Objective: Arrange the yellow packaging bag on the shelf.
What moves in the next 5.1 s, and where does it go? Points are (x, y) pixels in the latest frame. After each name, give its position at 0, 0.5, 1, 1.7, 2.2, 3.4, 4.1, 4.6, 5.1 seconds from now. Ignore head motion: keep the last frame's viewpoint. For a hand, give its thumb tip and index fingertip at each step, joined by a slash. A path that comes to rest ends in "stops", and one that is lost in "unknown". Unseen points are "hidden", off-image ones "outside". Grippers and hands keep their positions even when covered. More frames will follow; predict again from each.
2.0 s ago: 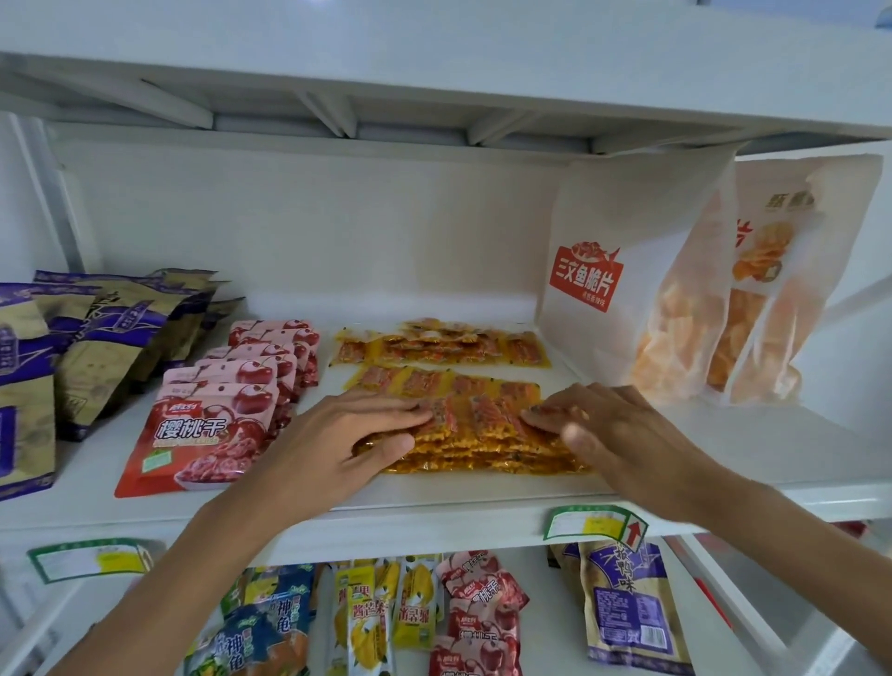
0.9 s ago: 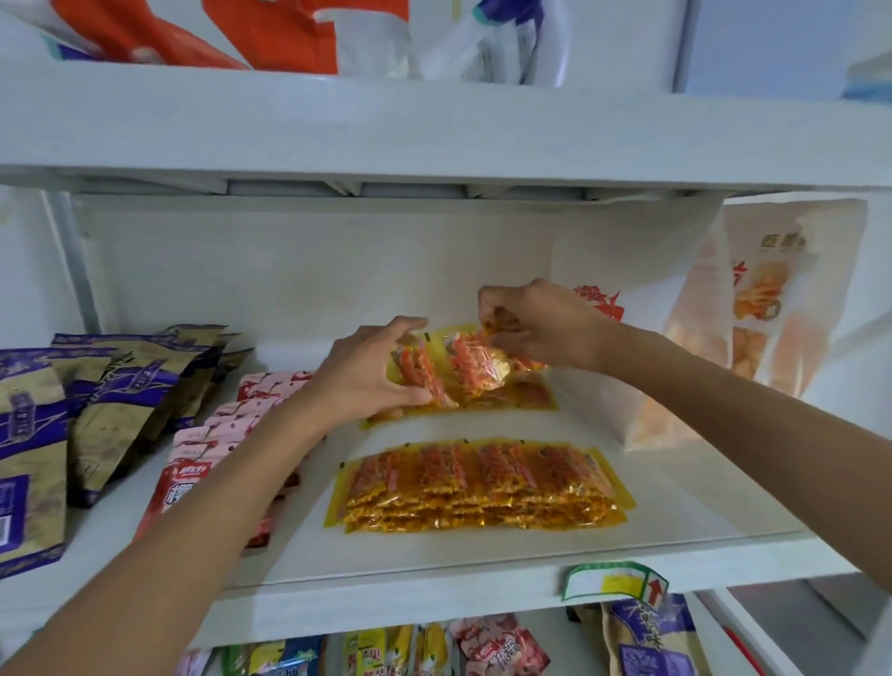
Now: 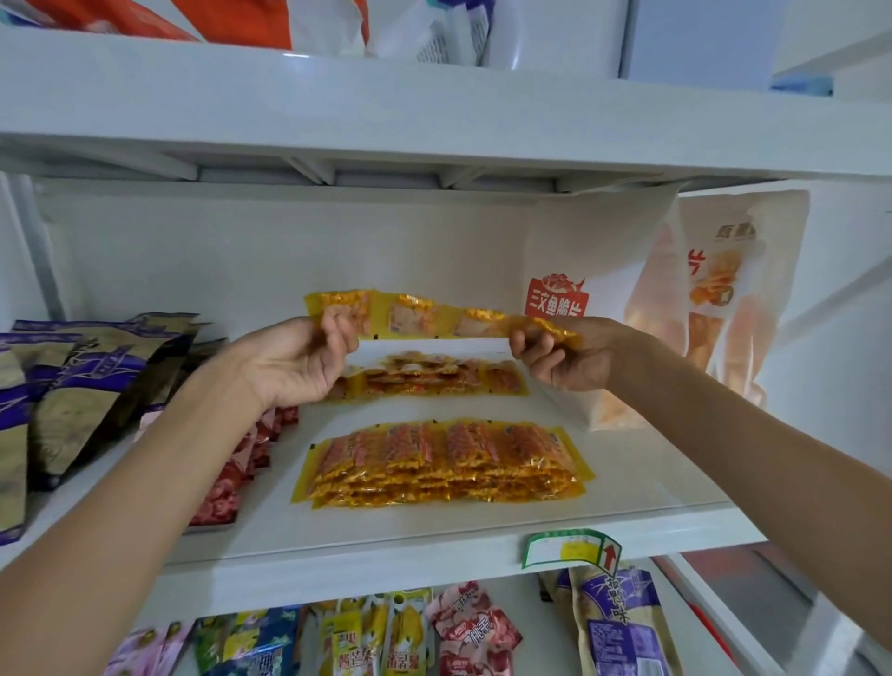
yellow snack packet strip: (440, 318) (429, 309) (429, 384) (434, 439) (437, 443) (439, 434) (439, 434) (439, 434) hidden
yellow snack packet strip: (422, 364) (422, 364) (422, 364) (422, 364) (422, 364) (426, 321) (447, 366) (456, 384) (467, 431)
left hand: (364, 313)/(345, 317) (349, 300)/(350, 315) (340, 365)/(359, 350) (341, 411)/(332, 380) (411, 461)/(439, 430) (391, 432)/(398, 382) (386, 348)/(376, 339) (395, 398)/(399, 388) (406, 467)/(430, 438)
right hand: (511, 335)/(501, 337) (510, 311)/(506, 329) (518, 379)/(515, 349) (494, 398)/(499, 374) (475, 448)/(446, 421) (438, 309)/(436, 317) (499, 368)/(529, 370) (551, 387)/(523, 371) (570, 455)/(541, 437)

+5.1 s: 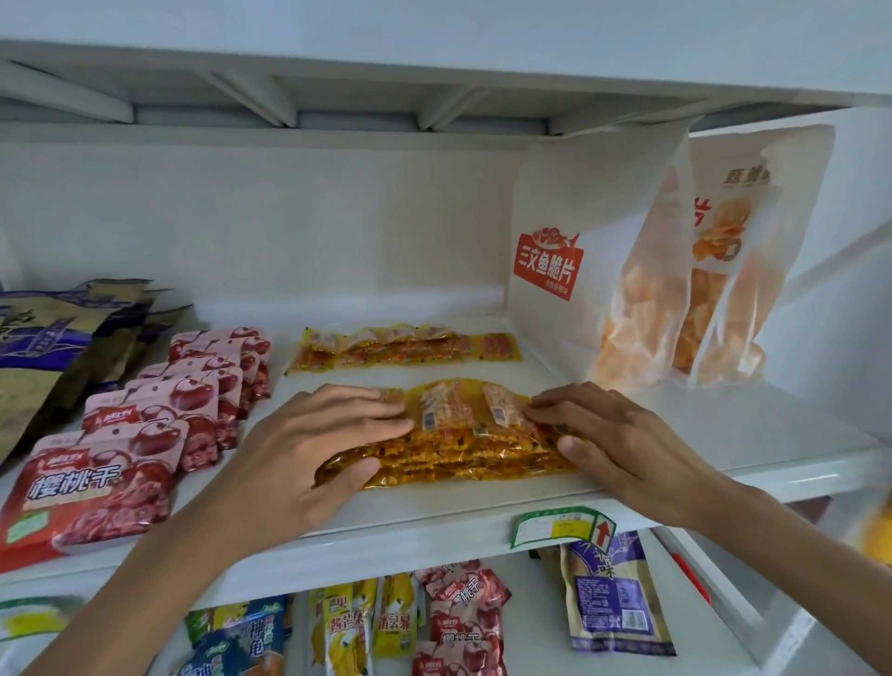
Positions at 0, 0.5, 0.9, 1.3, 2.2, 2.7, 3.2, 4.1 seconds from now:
yellow snack packet strip: (449, 408) (431, 413) (428, 410) (436, 413) (436, 413) (436, 413) hidden hidden
yellow snack packet strip: (386, 339) (386, 339) (386, 339) (390, 337) (400, 297) (417, 318) (403, 414) (429, 398)
left hand: (382, 450)/(410, 415) (387, 468)/(411, 414) (391, 465)/(411, 415) (387, 463)/(410, 405) (364, 310)/(361, 283) (339, 293)/(338, 284) (304, 461)/(324, 426) (398, 480)/(415, 404)
right hand: (562, 428)/(530, 409) (488, 452)/(451, 398) (485, 397)/(444, 380) (419, 346)/(416, 329) (446, 255)/(444, 262) (496, 278)/(486, 282) (513, 443)/(467, 414) (470, 325)/(447, 315)

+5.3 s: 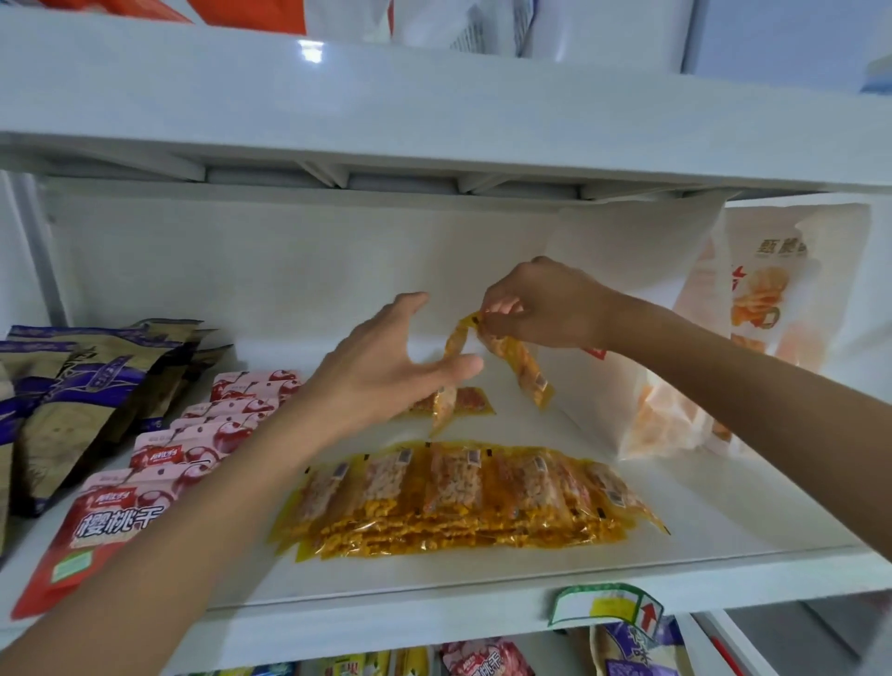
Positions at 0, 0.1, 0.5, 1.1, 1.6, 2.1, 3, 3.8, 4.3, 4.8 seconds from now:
yellow snack packet strip: (481, 348) (481, 342) (461, 321) (459, 464) (486, 395) (449, 346) (444, 384) (452, 461) (473, 466) (468, 468)
yellow snack packet strip: (460, 401) (460, 401) (460, 401) (460, 401) (460, 401) (460, 401) (460, 401) (460, 401) (460, 401) (397, 397)
left hand: (488, 355)/(430, 284) (494, 355)/(443, 286) (424, 296)/(426, 296) (391, 452)/(402, 450) (419, 396)/(403, 406) (369, 319)/(371, 328) (361, 388)/(357, 379) (352, 407)/(330, 385) (455, 512)/(472, 451) (453, 505)/(468, 447)
right hand: (481, 317)/(485, 327) (481, 307)/(483, 317) (483, 333)/(483, 314) (527, 438)/(508, 434) (557, 378)/(542, 375) (536, 348)/(536, 363) (548, 371)/(540, 377) (548, 423)/(553, 393) (528, 474)/(496, 437) (435, 410)/(439, 377)

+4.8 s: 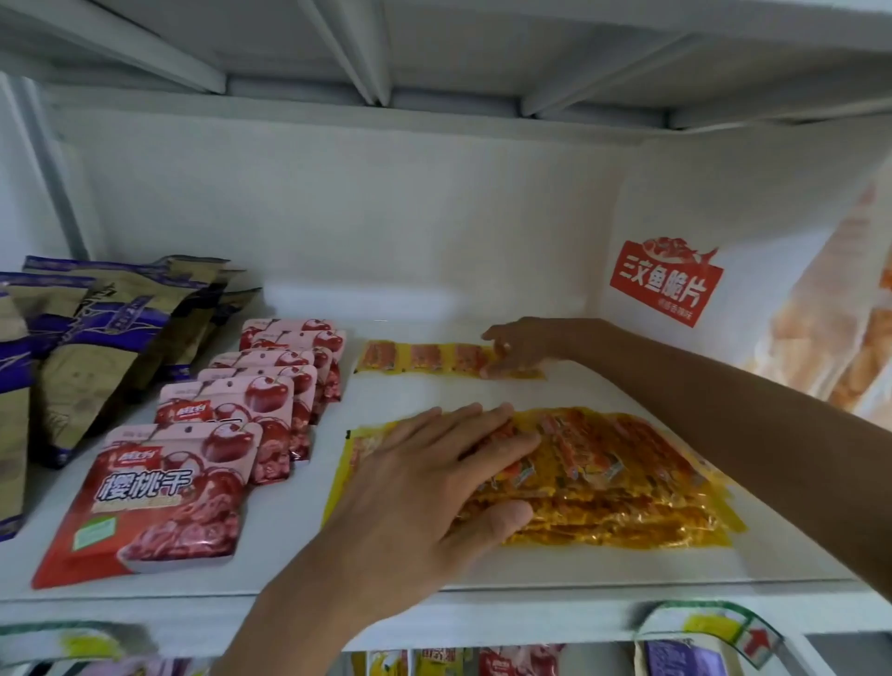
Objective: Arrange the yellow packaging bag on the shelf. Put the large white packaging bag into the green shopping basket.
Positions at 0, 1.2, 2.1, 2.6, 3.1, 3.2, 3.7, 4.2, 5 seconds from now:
yellow snack packet strip: (446, 358) (561, 334) (546, 372) (484, 420) (532, 449) (539, 450) (434, 447) stops
large white salmon chips bag: (739, 265) (739, 265) (739, 265) (739, 265) (739, 265) (739, 265) (739, 265) (737, 286) outside
left hand: (527, 499)/(539, 427) (485, 340)/(515, 340) (396, 343)/(409, 359) (383, 397)/(343, 344) (500, 479)/(522, 419) (509, 514)/(530, 442) (521, 515)/(538, 418) (757, 483)/(733, 366) (818, 504)/(744, 358)
right hand: (480, 372)/(483, 335) (626, 252)/(613, 336) (673, 358)/(696, 384) (593, 403)/(620, 346) (581, 451)/(536, 407) (589, 454)/(543, 409) (704, 369)/(708, 321) (777, 272)/(881, 251) outside

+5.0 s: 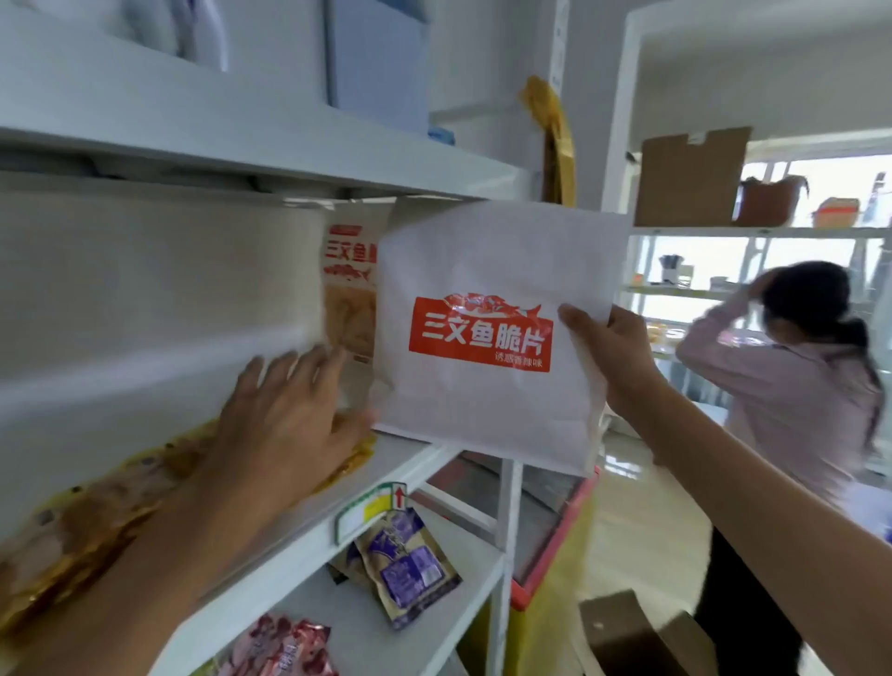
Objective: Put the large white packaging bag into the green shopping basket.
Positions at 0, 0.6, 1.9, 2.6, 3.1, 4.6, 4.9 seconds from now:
large white salmon chips bag: (495, 334) (719, 422) outside outside outside outside outside
left hand: (383, 401)/(340, 342) (624, 360)/(610, 354) (763, 613)/(766, 648) (654, 574)/(669, 586) (587, 592)/(596, 602) outside outside
right hand: (562, 308)/(565, 309) (825, 396)/(817, 390) outside outside outside outside outside

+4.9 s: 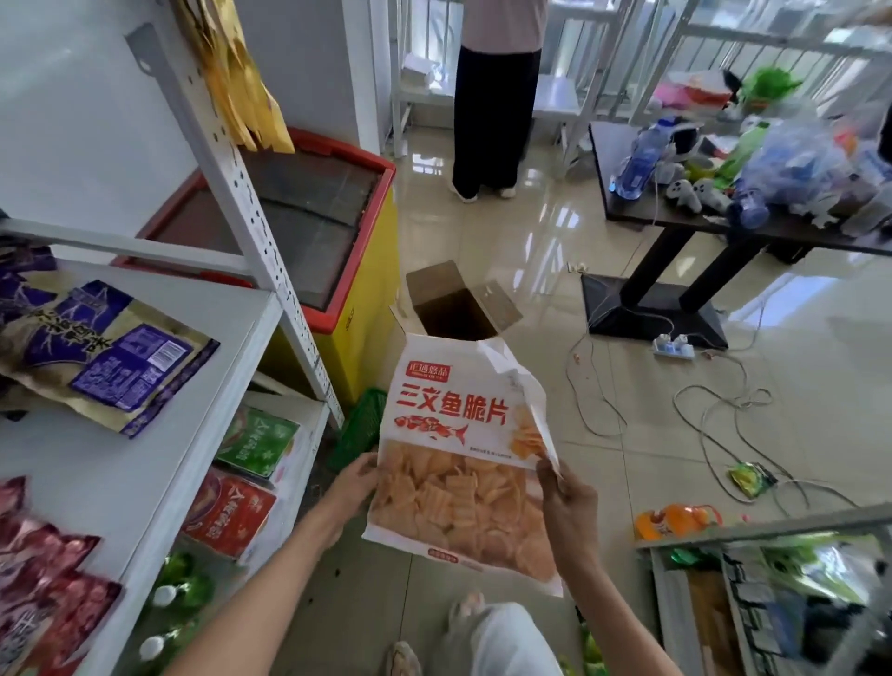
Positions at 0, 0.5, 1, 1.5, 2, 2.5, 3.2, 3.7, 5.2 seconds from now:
large white salmon chips bag: (464, 457) (434, 462) (425, 481) (415, 432) (411, 474) (410, 480) (410, 469) (410, 469) hidden
left hand: (412, 459)/(393, 458) (378, 463)/(378, 464) (380, 468)/(378, 472) (375, 430)/(371, 432) (384, 471)/(378, 473) (385, 474)/(375, 479) (385, 391)/(368, 385) (240, 371)/(196, 334) unknown
right hand: (540, 456)/(527, 455) (478, 472)/(467, 483) (460, 491)/(453, 499) (445, 441)/(438, 441) (438, 474)/(436, 483) (445, 480)/(440, 484) (422, 380)/(425, 377) (325, 317)/(303, 295) outside

